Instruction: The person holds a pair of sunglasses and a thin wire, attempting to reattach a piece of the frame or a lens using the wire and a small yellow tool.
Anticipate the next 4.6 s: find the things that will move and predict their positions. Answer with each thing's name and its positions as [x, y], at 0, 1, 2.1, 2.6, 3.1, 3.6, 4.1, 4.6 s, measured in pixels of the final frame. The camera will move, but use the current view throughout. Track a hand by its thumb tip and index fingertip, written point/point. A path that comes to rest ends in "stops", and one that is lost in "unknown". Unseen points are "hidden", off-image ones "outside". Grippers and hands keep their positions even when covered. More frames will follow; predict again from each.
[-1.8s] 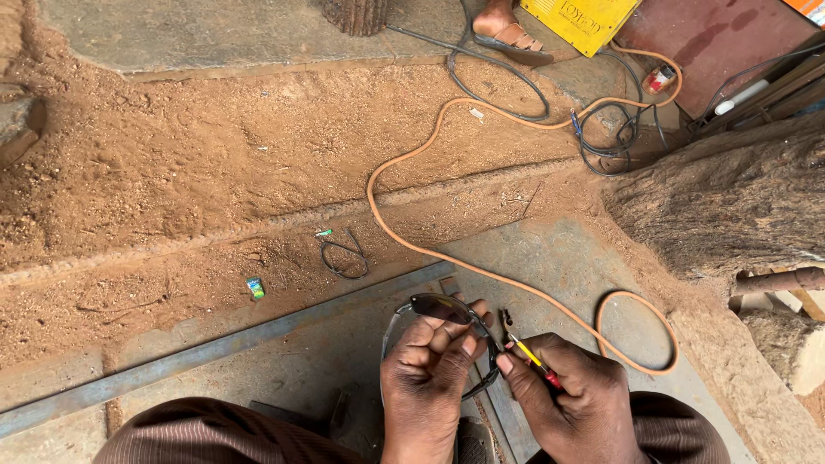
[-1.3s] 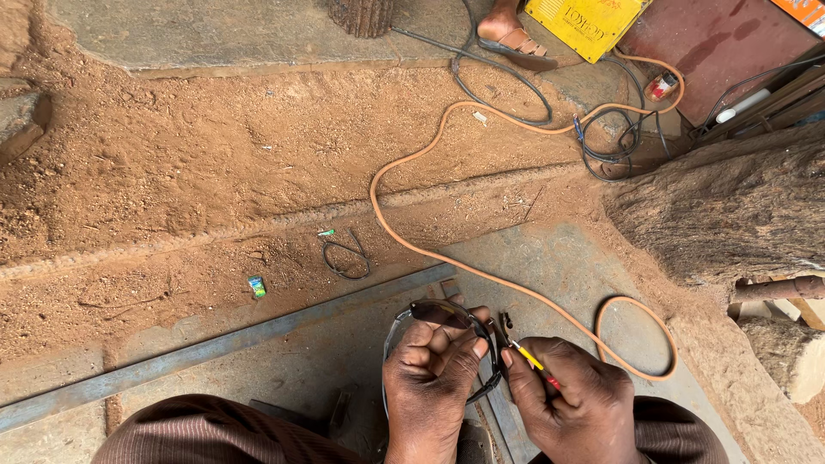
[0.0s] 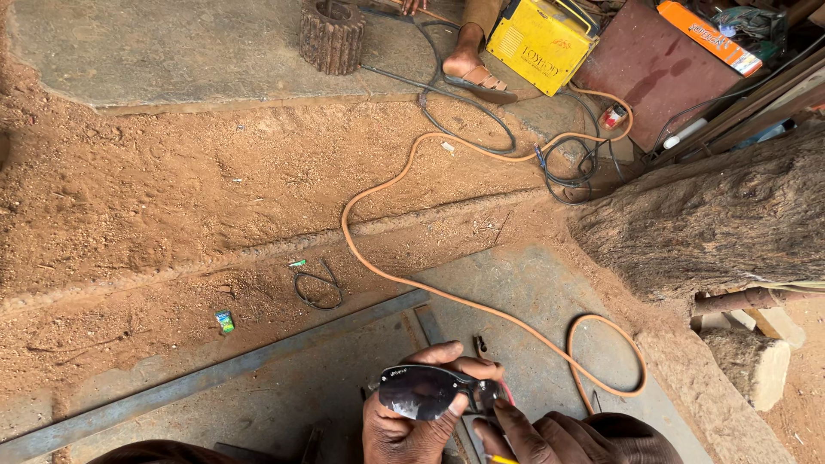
black sunglasses: [441, 392] [450, 389] [388, 363] [397, 356] [387, 353] [396, 360] [405, 362] [411, 374]
small yellow and red screwdriver: [504, 459] [513, 452] hidden [525, 377] [474, 386] [484, 390] [492, 387] [503, 382]
left hand: [458, 395]/[456, 357] [474, 391]/[470, 362] [397, 366]/[390, 334] [410, 356]/[404, 325] [419, 352]/[408, 327] [428, 358]/[417, 332] [437, 361]/[425, 336] [442, 367]/[432, 342]
right hand: [484, 419]/[514, 393] [491, 400]/[508, 378] [490, 415]/[480, 393] [462, 369]/[462, 348] [434, 375]/[429, 329] [439, 370]/[440, 335] [440, 372]/[443, 342] [445, 358]/[445, 349]

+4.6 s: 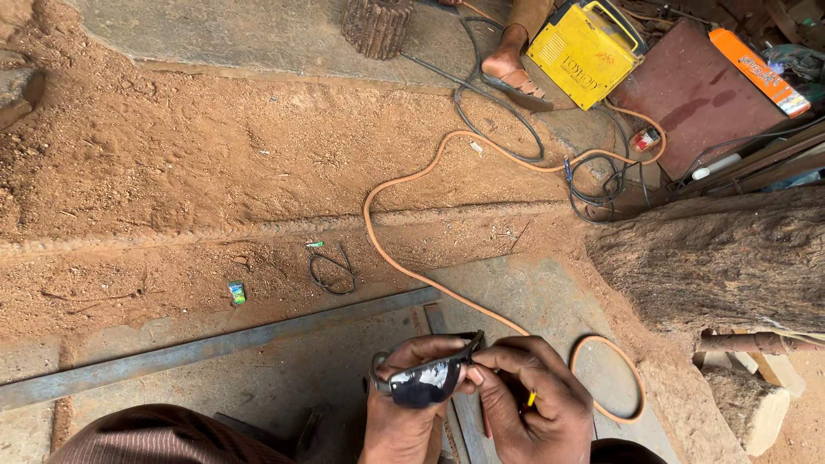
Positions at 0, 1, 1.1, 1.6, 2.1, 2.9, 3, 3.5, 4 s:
black sunglasses: [433, 376] [437, 387] [442, 389] stops
small yellow and red screwdriver: [531, 400] [536, 444] [540, 441] [543, 424] [526, 423] [535, 417] [537, 416] [531, 419] [544, 428]
left hand: [465, 374]/[456, 346] [467, 381]/[460, 357] stops
right hand: [472, 366]/[474, 357] [475, 404]/[490, 365] [484, 397]/[496, 365] [495, 380]/[501, 365] [492, 378]/[506, 374] [491, 380]/[501, 374] [487, 380]/[499, 368] [488, 374]/[501, 369] [503, 382]/[510, 377]

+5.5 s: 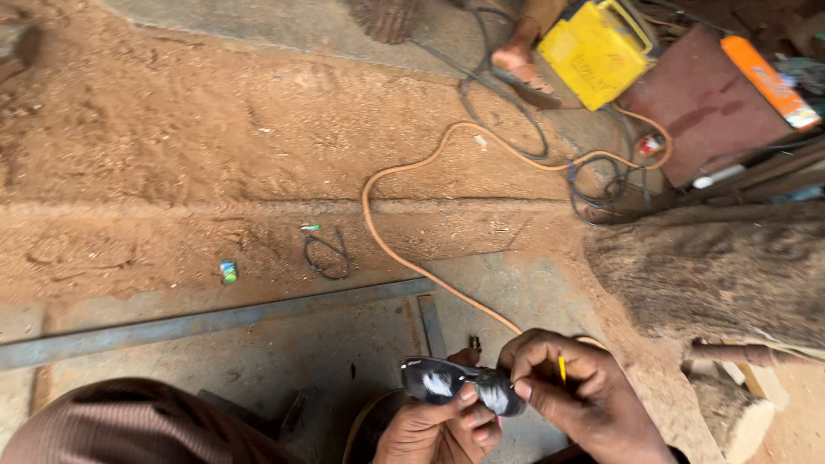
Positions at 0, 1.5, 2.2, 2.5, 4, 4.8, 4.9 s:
black sunglasses: [463, 385] [492, 361] [487, 363] [487, 362] [477, 341] stops
small yellow and red screwdriver: [562, 370] [552, 360] [553, 365] [553, 369] [539, 399] [541, 397] [545, 395]
left hand: [466, 392]/[474, 358] [483, 391]/[484, 376] [485, 392]/[485, 377] [482, 385]/[485, 374] [484, 385]/[484, 380] stops
right hand: [525, 386]/[526, 385] [522, 363]/[516, 364] [517, 367]/[511, 363] [513, 368]/[508, 362] [500, 380]/[506, 371] [499, 388]/[502, 374] [501, 392]/[503, 376]

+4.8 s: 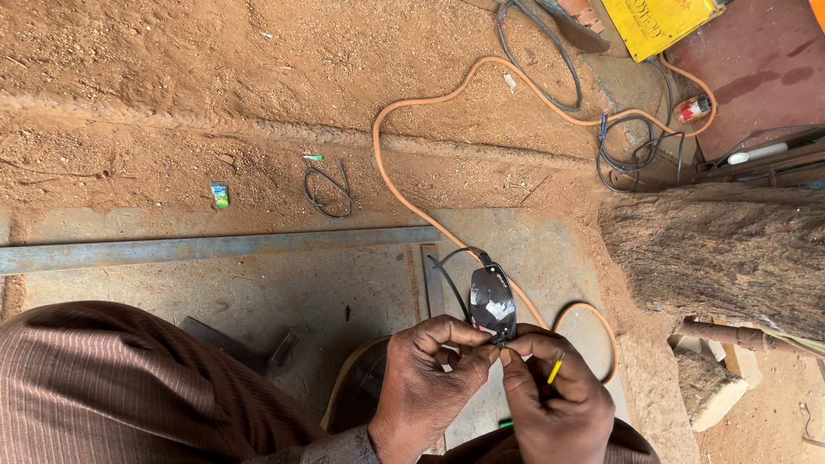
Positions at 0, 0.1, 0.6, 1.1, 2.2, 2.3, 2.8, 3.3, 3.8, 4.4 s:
black sunglasses: [492, 307] [494, 308] [477, 314] [486, 322] [491, 323] [488, 320] [486, 323] [486, 320] [493, 317] [492, 314]
small yellow and red screwdriver: [554, 372] [557, 370] [552, 356] [561, 359] [576, 378] [572, 380] [572, 372] [573, 370] [588, 384] [586, 384]
left hand: [493, 353]/[489, 344] [492, 354]/[489, 345] [478, 341]/[480, 338] [481, 344]/[482, 339] [484, 341]/[484, 339] [485, 342]/[483, 337] [484, 338]/[481, 332] [481, 335]/[480, 332] [497, 353]/[493, 343] [497, 352]/[495, 340]
right hand: [508, 357]/[513, 343] [508, 360]/[514, 344] [513, 342]/[509, 329] [518, 351]/[507, 338] [510, 367]/[512, 344] [511, 367]/[510, 346] [523, 363]/[513, 340] [526, 356]/[514, 334] [534, 366]/[527, 346] [534, 363]/[526, 345]

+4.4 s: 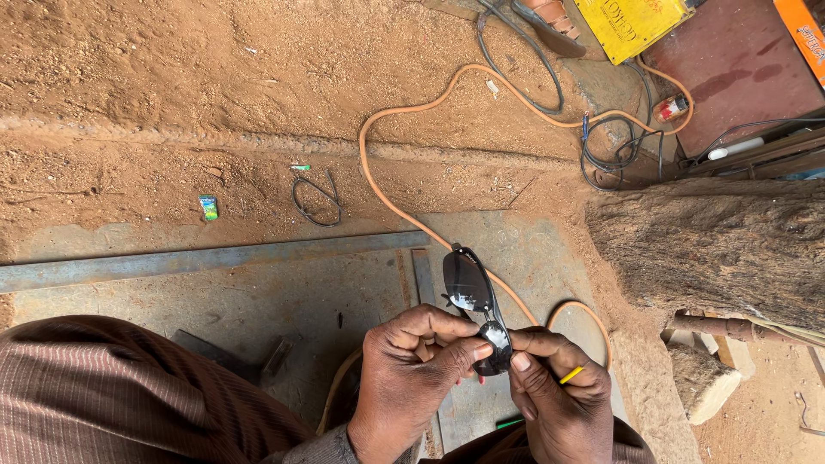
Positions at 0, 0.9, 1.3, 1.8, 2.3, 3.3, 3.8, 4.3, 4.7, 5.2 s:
black sunglasses: [477, 311] [468, 314] [479, 313] [439, 239] [243, 162] [310, 207] [325, 208] [396, 243] [452, 322] [466, 372]
small yellow and red screwdriver: [571, 375] [561, 378] [570, 383] [530, 240] [361, 330] [386, 306] [368, 305] [469, 329] outside outside
left hand: [482, 347]/[480, 336] [461, 329]/[458, 312] [477, 342]/[450, 295] [424, 284]/[427, 286] [227, 155]/[237, 149] [298, 204]/[304, 200] [312, 201]/[323, 197] [378, 255]/[396, 255] [435, 359]/[458, 334] [448, 414]/[461, 397]
right hand: [520, 357]/[512, 340] [494, 378]/[490, 334] [505, 376]/[499, 341] [497, 237]/[495, 230] [352, 329]/[359, 325] [376, 304]/[379, 301] [368, 305]/[371, 302] [443, 286]/[451, 284] [483, 378]/[504, 377] [508, 462]/outside

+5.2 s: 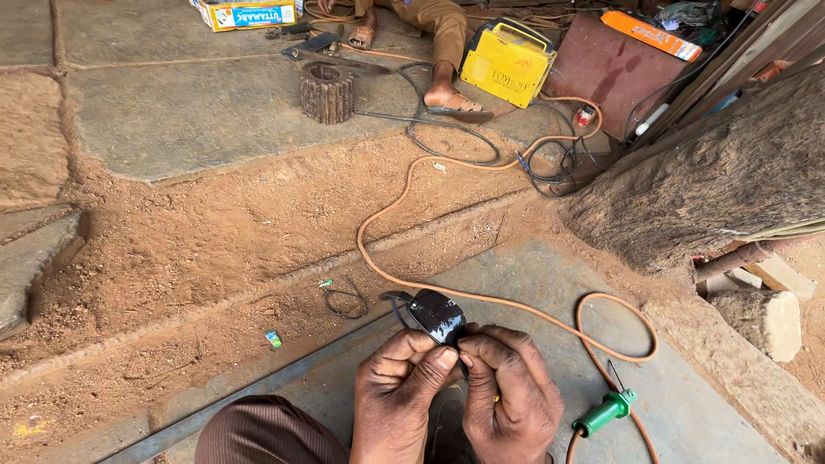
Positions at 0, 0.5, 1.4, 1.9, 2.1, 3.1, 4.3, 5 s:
black sunglasses: [436, 317] [430, 321] [445, 337] [447, 331] [449, 319] [501, 324] [509, 341] [510, 342]
small yellow and red screwdriver: [496, 398] [489, 401] [515, 392] [488, 302] [492, 263] [550, 235] [530, 261] [534, 265]
left hand: [445, 351]/[450, 341] [435, 349]/[437, 343] [434, 340]/[441, 340] [432, 331]/[440, 332] [423, 311]/[433, 316] [455, 292]/[479, 294] [471, 301]/[498, 299] [469, 301]/[496, 299]
right hand: [464, 342]/[472, 336] [468, 361]/[458, 338] [537, 410]/[536, 384] [483, 313]/[481, 300] [487, 274]/[487, 262] [547, 230]/[557, 192] [521, 291]/[521, 275] [519, 295]/[521, 277]

